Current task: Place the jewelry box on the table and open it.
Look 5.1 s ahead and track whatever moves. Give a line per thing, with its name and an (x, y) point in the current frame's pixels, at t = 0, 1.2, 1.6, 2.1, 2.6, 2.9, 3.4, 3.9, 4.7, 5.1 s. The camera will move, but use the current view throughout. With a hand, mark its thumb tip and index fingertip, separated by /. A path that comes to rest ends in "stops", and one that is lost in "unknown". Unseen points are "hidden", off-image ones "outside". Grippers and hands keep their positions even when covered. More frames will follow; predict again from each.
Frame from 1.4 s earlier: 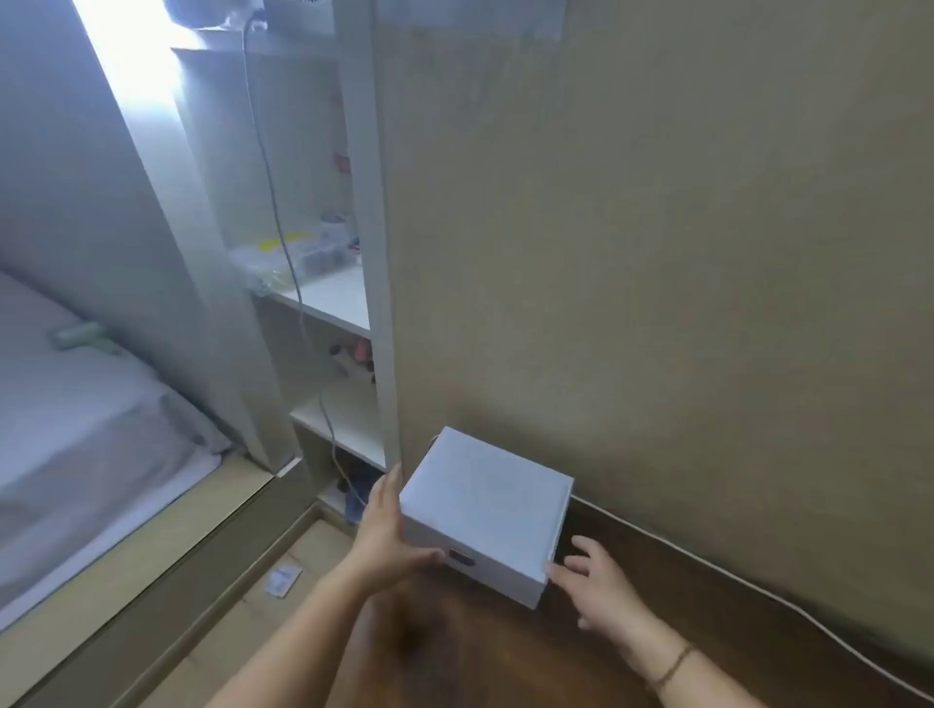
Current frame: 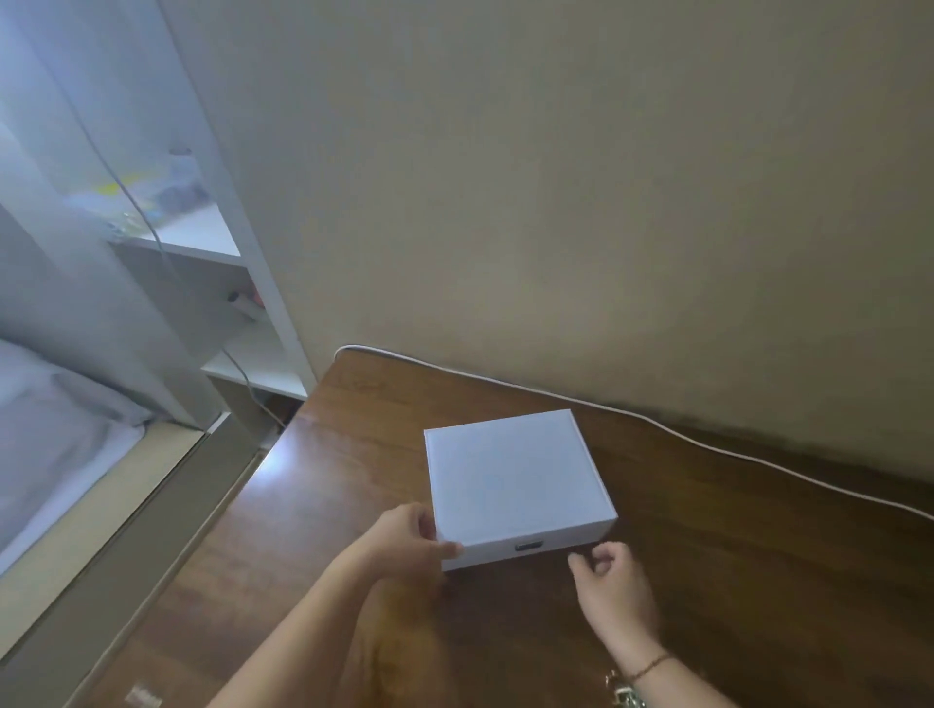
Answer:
white jewelry box: (518, 489) (511, 463) (505, 430) (500, 428) (485, 408) (485, 408) (485, 408) (485, 408) (519, 470) (516, 480)
white jewelry insert tray: hidden hidden (516, 484) (516, 484) (518, 485) (518, 482) (526, 469) (553, 438) (716, 523) (711, 519)
left hand: (460, 547)/(435, 535) (435, 533)/(457, 531) (448, 413)/(422, 364) (444, 443)/(419, 384) (437, 480)/(438, 425) (442, 477)/(434, 450) (457, 459)/(467, 450) (486, 419)/(494, 417) (599, 543)/(588, 529) (586, 527)/(583, 518)
right hand: (572, 550)/(587, 552) (509, 534)/(535, 540) (511, 532)/(537, 525) (514, 525)/(527, 525) (465, 470)/(474, 456) (470, 461)/(479, 454) (543, 461)/(575, 425) (628, 462)/(641, 433) (782, 558)/(806, 550) (708, 572)/(730, 518)

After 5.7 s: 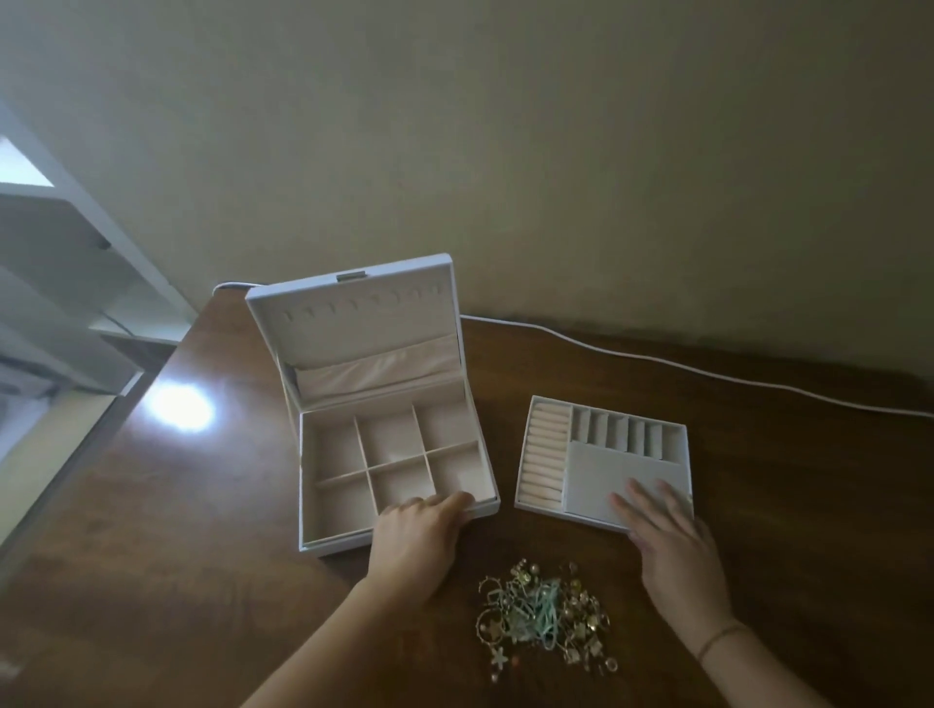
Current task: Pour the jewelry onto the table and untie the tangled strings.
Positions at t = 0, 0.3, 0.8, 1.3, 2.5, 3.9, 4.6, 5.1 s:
white jewelry box: (391, 455) (396, 467) (391, 489) stops
white jewelry insert tray: (604, 466) (607, 482) (603, 525) (608, 516) (586, 508) stops
mint green ribbon: (543, 610) (543, 610) (543, 610) hidden (560, 617) (582, 578) (710, 558) (644, 547)
left hand: (465, 516)/(468, 511) (495, 555)/(500, 524) (540, 565)/(558, 563) (587, 680)/(609, 612) (549, 660)/(555, 622) (578, 613)/(566, 624) (599, 637)/(609, 584) outside/(610, 658)
right hand: (642, 542)/(614, 496) (618, 549)/(613, 521) (543, 659)/(535, 623) (625, 561)/(642, 511) (602, 674)/(595, 662) (585, 634)/(581, 621) (777, 556)/(737, 590) (617, 569)/(624, 574)

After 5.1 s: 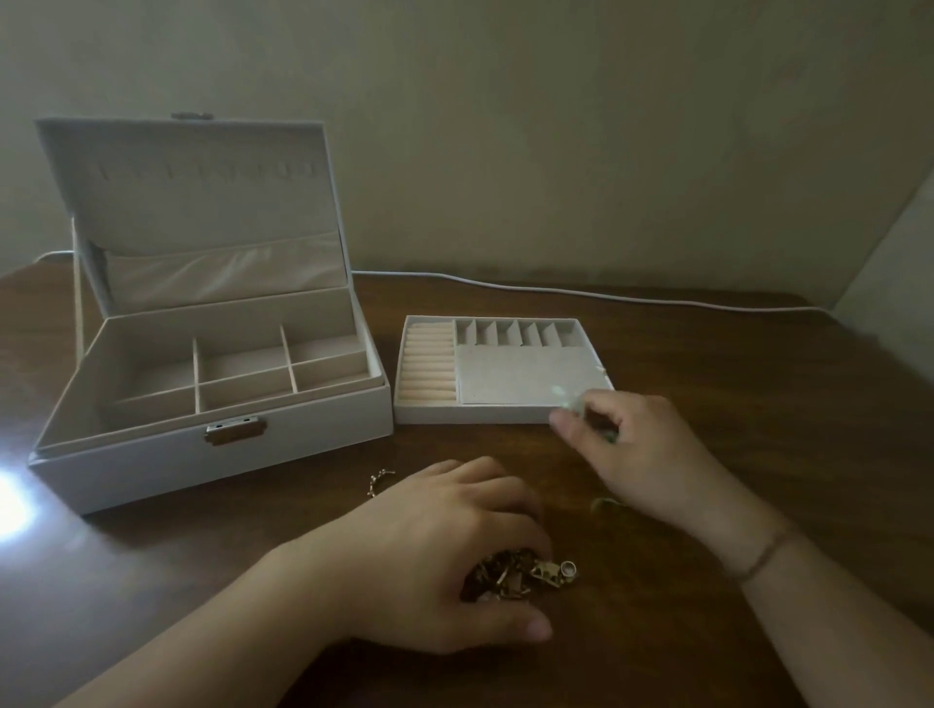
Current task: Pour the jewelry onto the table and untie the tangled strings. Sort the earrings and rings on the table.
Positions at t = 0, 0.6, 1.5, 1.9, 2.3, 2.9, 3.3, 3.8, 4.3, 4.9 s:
mint green ribbon: (581, 409) (536, 463) (498, 424) (480, 426) stops
large beaded gold hoop earring: hidden hidden hidden (344, 574) (344, 574) (337, 585) (330, 569) (425, 486) (455, 476) (420, 415)
large beaded gold hoop earring: hidden hidden hidden hidden hidden hidden (431, 482) (457, 452) (484, 455) (478, 501)
left hand: (554, 620)/(564, 549) (495, 545)/(505, 447) (509, 557)/(520, 476) (396, 428)/(424, 429) (369, 494)/(415, 473) (366, 566)/(378, 546) (361, 535)/(359, 536) (432, 470)/(439, 451) (463, 466)/(466, 446) (422, 401)/(428, 398)
right hand: (548, 412)/(562, 440) (534, 465)/(514, 425) (520, 448)/(500, 427) (467, 509)/(454, 465) (406, 619)/(390, 496) (436, 609)/(434, 594) (451, 508)/(447, 496) (482, 475)/(467, 460) (484, 480)/(481, 460) (455, 510)/(445, 495)

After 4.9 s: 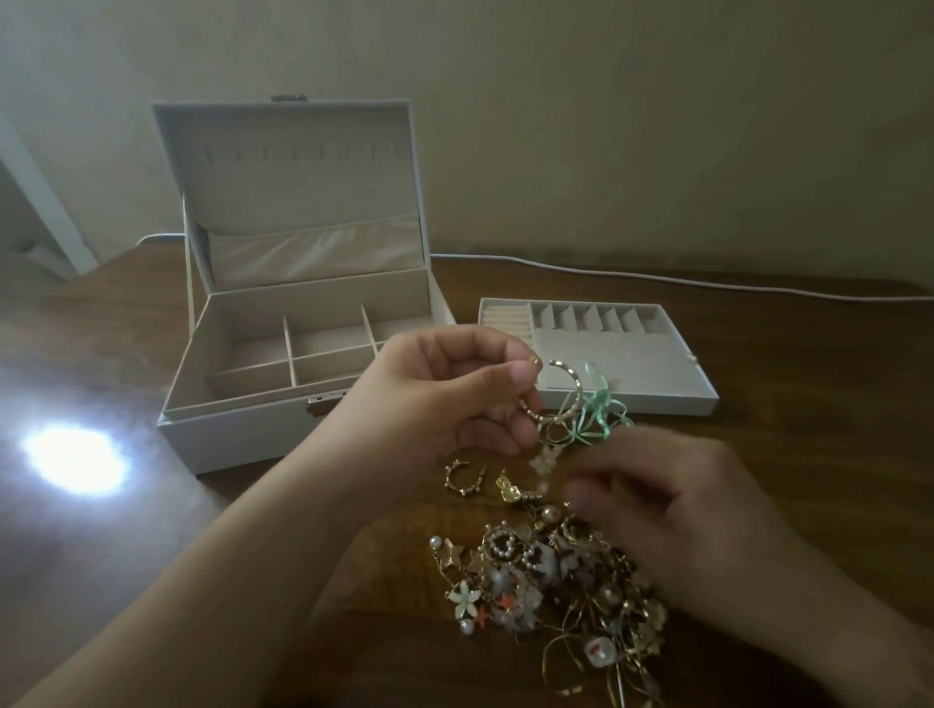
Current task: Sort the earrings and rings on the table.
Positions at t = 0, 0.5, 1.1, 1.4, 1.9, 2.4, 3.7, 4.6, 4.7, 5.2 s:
large beaded gold hoop earring: (552, 393) (565, 394) (568, 427) (577, 464) (502, 378) (499, 360) (581, 442) hidden hidden hidden
large beaded gold hoop earring: (589, 486) (589, 534) (589, 534) (589, 534) (589, 534) (589, 534) (590, 443) hidden hidden hidden
small studded gold hoop earring: (464, 477) (464, 477) (464, 477) (464, 477) (464, 477) (464, 477) hidden (460, 496) (461, 495) (542, 429)
small white flower earring: (546, 460) (588, 461) (639, 424) (624, 429) hidden hidden hidden hidden hidden hidden
left hand: (540, 380)/(542, 377) (549, 382)/(558, 382) (555, 405)/(565, 408) (577, 437)/(584, 446) (502, 361)/(510, 369) (484, 352)/(500, 350) (560, 445)/(580, 433) (464, 476)/(497, 453) (463, 471)/(497, 453) (530, 437)/(541, 414)
right hand: (569, 493)/(549, 478) (577, 496)/(561, 461) (626, 440)/(608, 448) (618, 443)/(603, 451) (539, 512)/(525, 495) (593, 468)/(567, 460) (597, 456)/(595, 456) (627, 437)/(620, 401) (606, 435)/(600, 395) (566, 437)/(555, 401)

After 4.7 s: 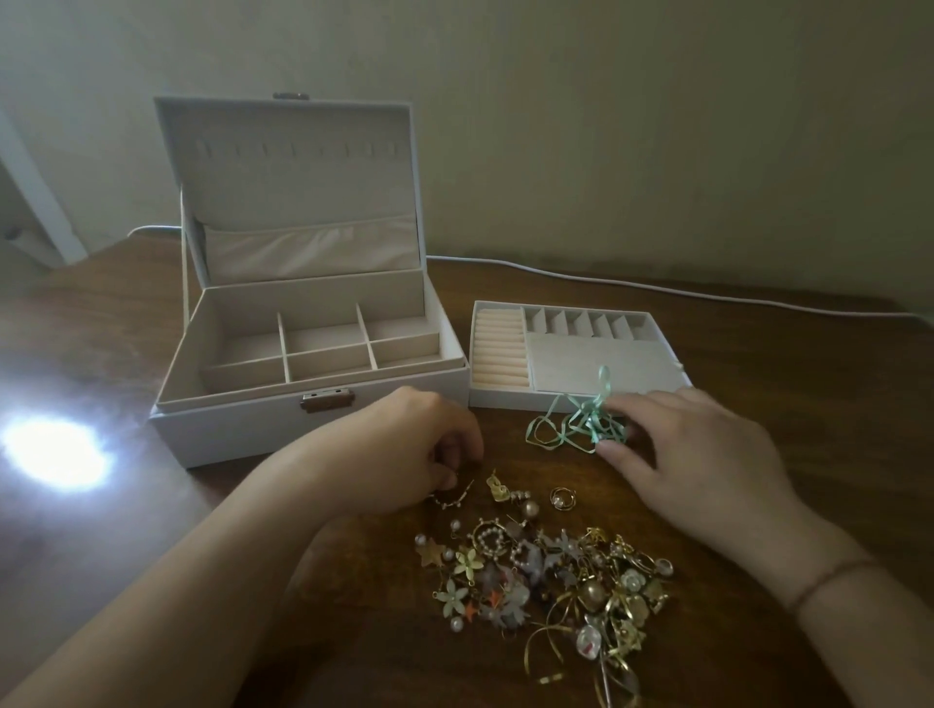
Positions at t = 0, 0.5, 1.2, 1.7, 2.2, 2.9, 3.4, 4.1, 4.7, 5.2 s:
small studded gold hoop earring: (452, 493) (534, 430) (607, 479) hidden hidden hidden hidden (783, 422) (788, 435) (791, 435)
small studded gold hoop earring: hidden hidden hidden hidden (495, 535) (470, 514) (489, 467) (785, 426) (792, 438) (795, 438)
left hand: (455, 471)/(488, 453) (521, 438)/(532, 416) (534, 585)/(558, 572) (491, 452)/(507, 453) (487, 501)/(495, 489) (475, 497)/(475, 501) (481, 462)/(479, 473) (517, 509)/(508, 485) (478, 545)/(499, 507) (496, 542)/(506, 524)
right hand: (594, 438)/(589, 400) (557, 438)/(547, 403) (607, 474)/(595, 467) (617, 479)/(589, 472) (591, 570)/(551, 543) (594, 498)/(564, 487) (566, 494)/(539, 461) (781, 410)/(772, 407) (784, 405)/(775, 395) (691, 394)/(681, 385)

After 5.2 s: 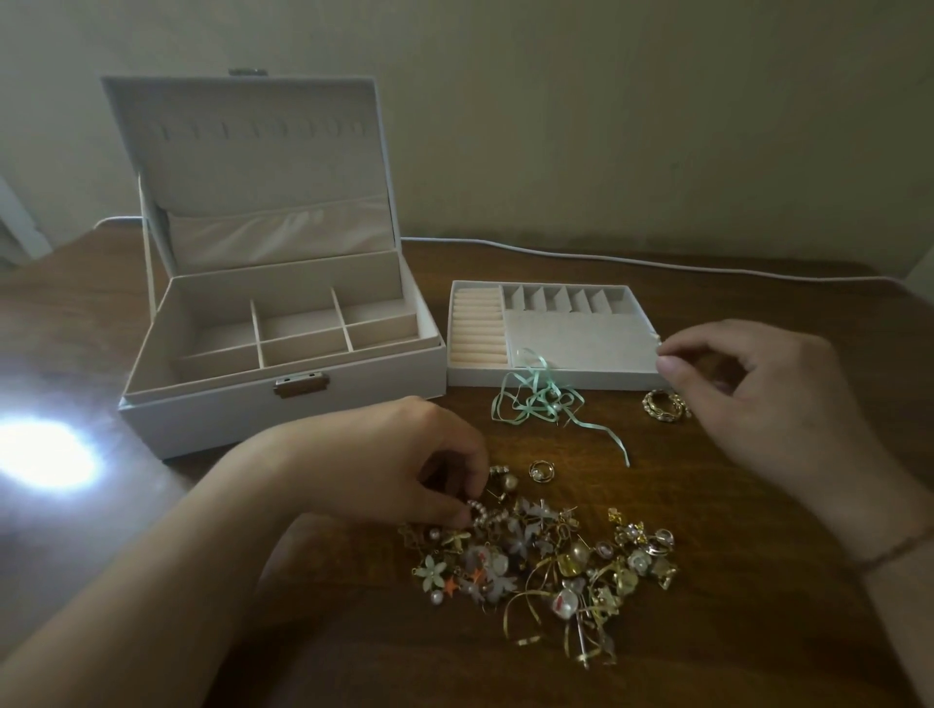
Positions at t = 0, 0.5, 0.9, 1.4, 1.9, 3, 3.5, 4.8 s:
pair of pearl heart earrings: (476, 511) (478, 509) (533, 415) (568, 426) (862, 351) (836, 401) stops
small gold ring: (541, 472) (541, 472) (541, 472) (541, 472) (541, 472) (541, 472) (624, 421) hidden
gold ring with pearls: (504, 479) (504, 479) (504, 479) (504, 479) (504, 479) (504, 479) (504, 479) (478, 490)
left hand: (474, 515)/(484, 497) (484, 519)/(490, 505) (516, 420)/(522, 396) (555, 420)/(548, 395) (494, 424)/(512, 411) (462, 455)/(498, 437) (485, 479)/(512, 460) (509, 536)/(510, 526)
right hand: (663, 362)/(654, 353) (658, 365)/(647, 360) (555, 459)/(534, 398) (547, 443)/(527, 392) (847, 338)/(845, 348) (541, 469)/(513, 444) (618, 430)/(607, 423) (650, 566)/(630, 539)

